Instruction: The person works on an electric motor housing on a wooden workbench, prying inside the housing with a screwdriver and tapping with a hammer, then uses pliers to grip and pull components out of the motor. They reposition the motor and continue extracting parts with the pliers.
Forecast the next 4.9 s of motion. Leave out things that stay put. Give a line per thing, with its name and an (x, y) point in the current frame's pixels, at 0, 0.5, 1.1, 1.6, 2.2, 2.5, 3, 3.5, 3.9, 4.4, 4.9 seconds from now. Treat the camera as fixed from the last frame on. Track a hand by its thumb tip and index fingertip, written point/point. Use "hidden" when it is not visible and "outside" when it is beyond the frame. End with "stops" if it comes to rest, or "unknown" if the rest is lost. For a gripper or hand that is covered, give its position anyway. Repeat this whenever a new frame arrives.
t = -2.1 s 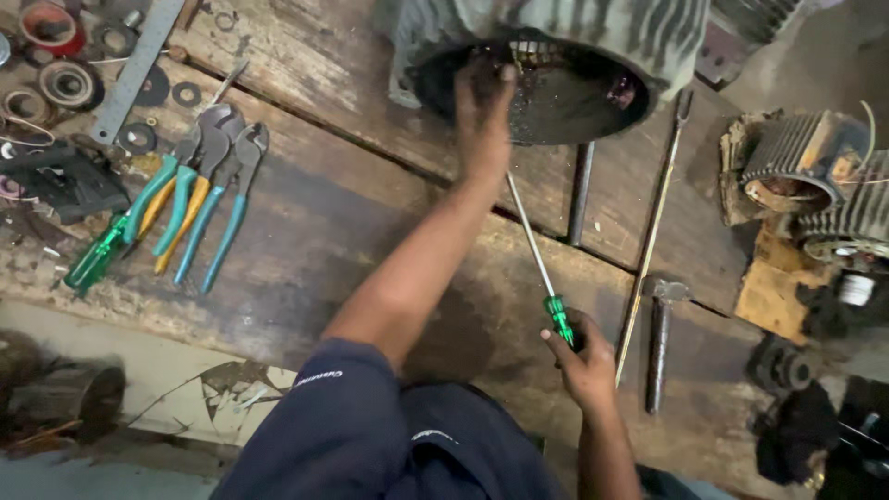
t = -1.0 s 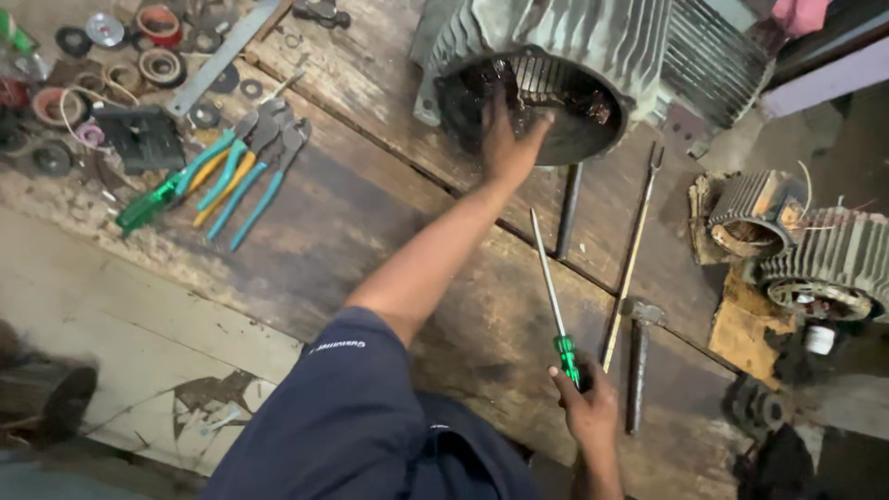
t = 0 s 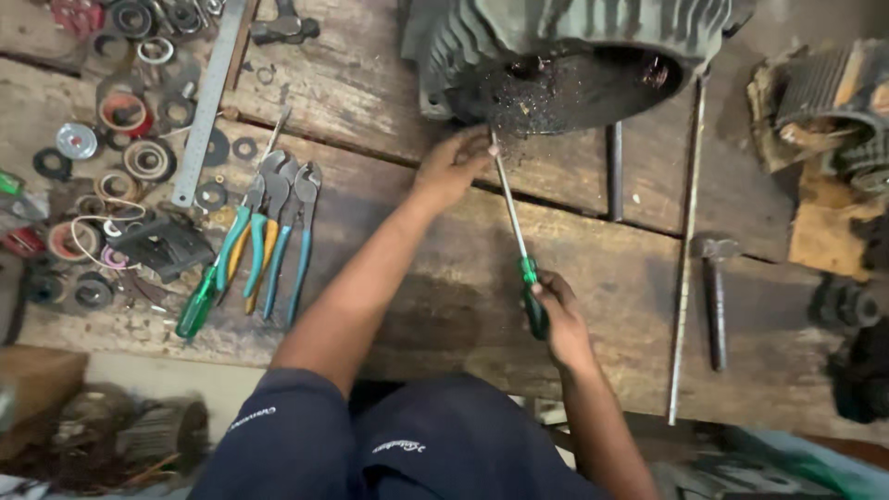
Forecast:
large green-handled screwdriver: (521, 243) (508, 207) (508, 200) (508, 194) (486, 194) (491, 192) (490, 194) (501, 194) (485, 209) (480, 201) (524, 219)
left hand: (499, 151)/(494, 127) (477, 118)/(486, 64) (491, 114)/(485, 51) (495, 145)/(487, 126) (497, 159)/(495, 126) (492, 165)/(487, 131) (494, 159)/(494, 140) (511, 151)/(511, 125) (496, 154)/(492, 151) (491, 138)/(491, 144) (544, 136)/(544, 135)
right hand: (539, 288)/(532, 281) (512, 250)/(523, 234) (510, 248)/(522, 230) (508, 247)/(523, 224) (478, 236)/(496, 209) (485, 239)/(506, 208) (479, 233)/(498, 207) (483, 236)/(505, 209) (470, 252)/(490, 217) (470, 241)/(490, 205) (540, 238)/(550, 211)

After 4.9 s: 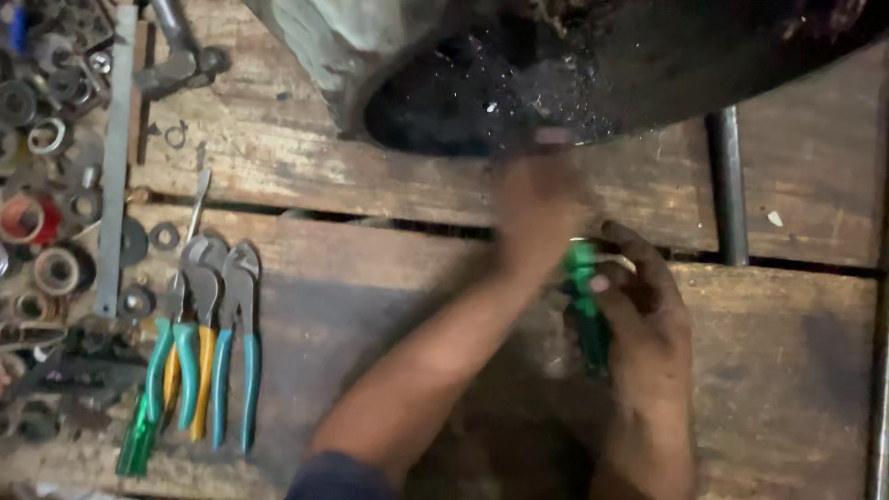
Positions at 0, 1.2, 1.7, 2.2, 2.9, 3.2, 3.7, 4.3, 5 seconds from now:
large green-handled screwdriver: (579, 264) (587, 316) (584, 301) (608, 311) (634, 259) (700, 288) (714, 358) stops
yellow-handled cutting pliers: (203, 329) (203, 329) (203, 329) (203, 329) (203, 329) (203, 329) (199, 307) (268, 296) (482, 288)
small teal-handled pliers: (175, 342) (175, 342) (175, 342) (175, 342) (175, 342) (192, 296) (141, 366) (187, 372) (180, 399)
blue-handled cable cutters: (238, 333) (238, 333) (238, 333) (238, 333) (238, 333) (238, 333) (246, 303) (306, 295) (284, 327)
slim green-handled screwdriver: (169, 312) (169, 312) (169, 312) (169, 312) (169, 312) (169, 312) (176, 311) (166, 338) (171, 337)
left hand: (593, 138)/(596, 133) (589, 89)/(489, 53) (568, 67)/(520, 31) (439, 316)/(446, 312) (243, 386)/(172, 362) (247, 314)/(191, 297) (186, 361)/(175, 351) (249, 364)/(206, 348) (456, 301)/(445, 284)
right hand: (605, 295)/(622, 245) (566, 391)/(599, 349) (571, 374)/(592, 326) (625, 379)/(673, 341) (555, 347)/(556, 301) (601, 336)/(632, 295) (230, 394)/(196, 340) (291, 345)/(301, 307) (559, 402)/(543, 395)

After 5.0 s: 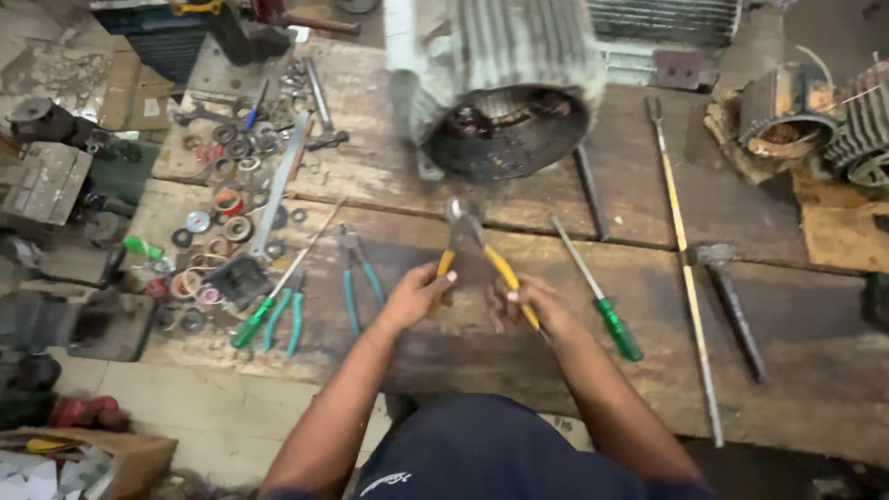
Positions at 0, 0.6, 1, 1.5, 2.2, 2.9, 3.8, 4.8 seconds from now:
yellow-handled cutting pliers: (469, 247) (482, 170) (473, 180) (474, 179) (504, 192) (503, 199) (503, 192) (507, 185)
left hand: (453, 276)/(445, 276) (450, 204)/(449, 223) (452, 202)/(456, 208) (431, 190)/(475, 207) (491, 215)/(524, 229) (495, 231)/(527, 234) (495, 224)/(527, 224) (500, 213)/(531, 209)
right hand: (510, 297)/(503, 300) (520, 191)/(508, 200) (487, 214)/(478, 211) (479, 220)/(459, 224) (514, 223)/(510, 233) (496, 238)/(493, 228) (495, 232)/(494, 218) (495, 220)/(495, 213)

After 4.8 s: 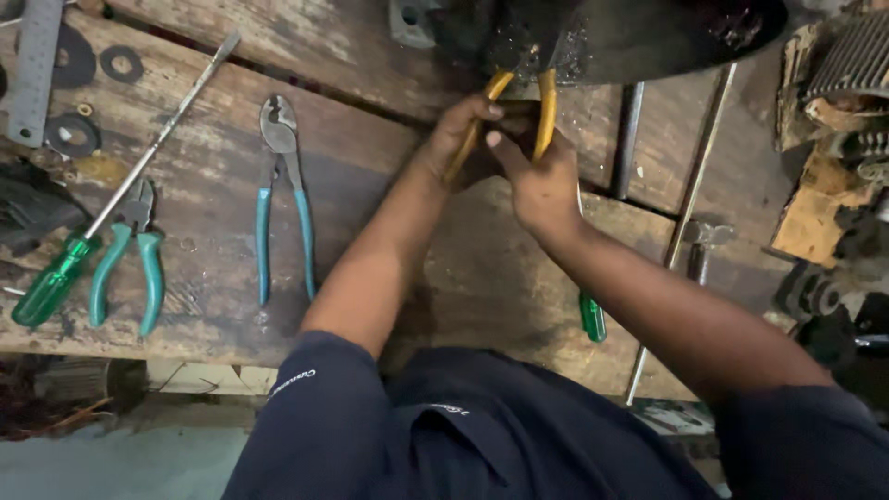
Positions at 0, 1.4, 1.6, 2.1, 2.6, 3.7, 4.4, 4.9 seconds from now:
yellow-handled cutting pliers: (525, 78) (501, 62) (502, 48) (462, 33) (398, 26) (385, 29) (412, 48) (443, 45)
left hand: (494, 111)/(537, 114) (486, 72)/(526, 84) (469, 49)/(523, 73) (462, 51)/(440, 47) (431, 92)/(368, 74) (390, 72)/(356, 66) (406, 96)/(367, 78) (432, 87)/(397, 75)
right hand: (493, 138)/(494, 122) (483, 105)/(476, 94) (479, 91)/(469, 73) (420, 118)/(395, 123) (369, 101)/(365, 83) (370, 89)/(364, 78) (376, 100)/(373, 92) (398, 98)/(392, 80)

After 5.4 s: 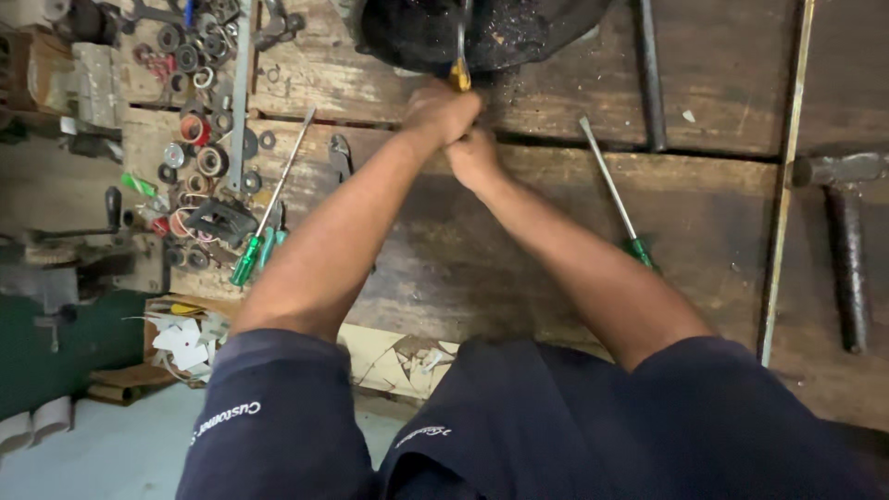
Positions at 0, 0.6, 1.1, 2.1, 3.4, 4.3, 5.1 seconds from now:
yellow-handled cutting pliers: (461, 68) (453, 86) (451, 62) (465, 115) (466, 62) (478, 70) (473, 59)
left hand: (475, 98)/(454, 103) (475, 112)/(448, 121) (478, 88)/(451, 101) (485, 145)/(456, 142) (499, 89)/(476, 96) (497, 100)/(482, 106) (502, 86)/(482, 91)
right hand: (432, 121)/(433, 117) (420, 149)/(433, 125) (422, 108)/(432, 98) (439, 158)/(440, 151) (421, 90)/(418, 74) (448, 101)/(432, 98) (426, 94)/(427, 77)

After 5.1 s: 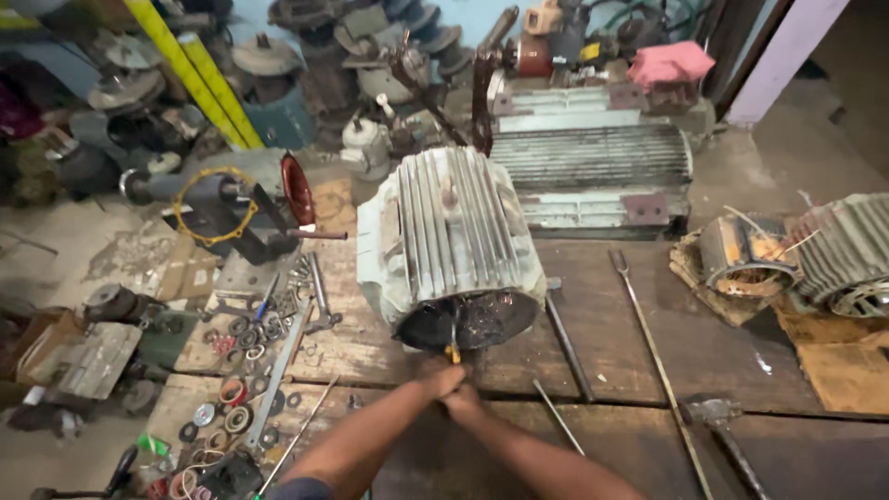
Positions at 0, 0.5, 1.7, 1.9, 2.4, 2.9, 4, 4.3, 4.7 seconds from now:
yellow-handled cutting pliers: (453, 349) (462, 383) (451, 349) (456, 351) (459, 358) (453, 364) stops
left hand: (473, 366)/(458, 370) (476, 412)/(466, 418) (446, 365)/(445, 366) (451, 369)/(448, 365) (445, 382)/(445, 372) (440, 382)/(446, 377) (434, 374)/(453, 382) (478, 395)/(447, 403) (472, 394)/(449, 397)
right hand: (423, 371)/(423, 360) (447, 402)/(436, 390) (437, 390)/(432, 375) (445, 399)/(441, 388) (468, 409)/(460, 399) (450, 416)/(443, 393) (436, 418)/(440, 397) (433, 414)/(431, 408) (428, 407)/(427, 398)

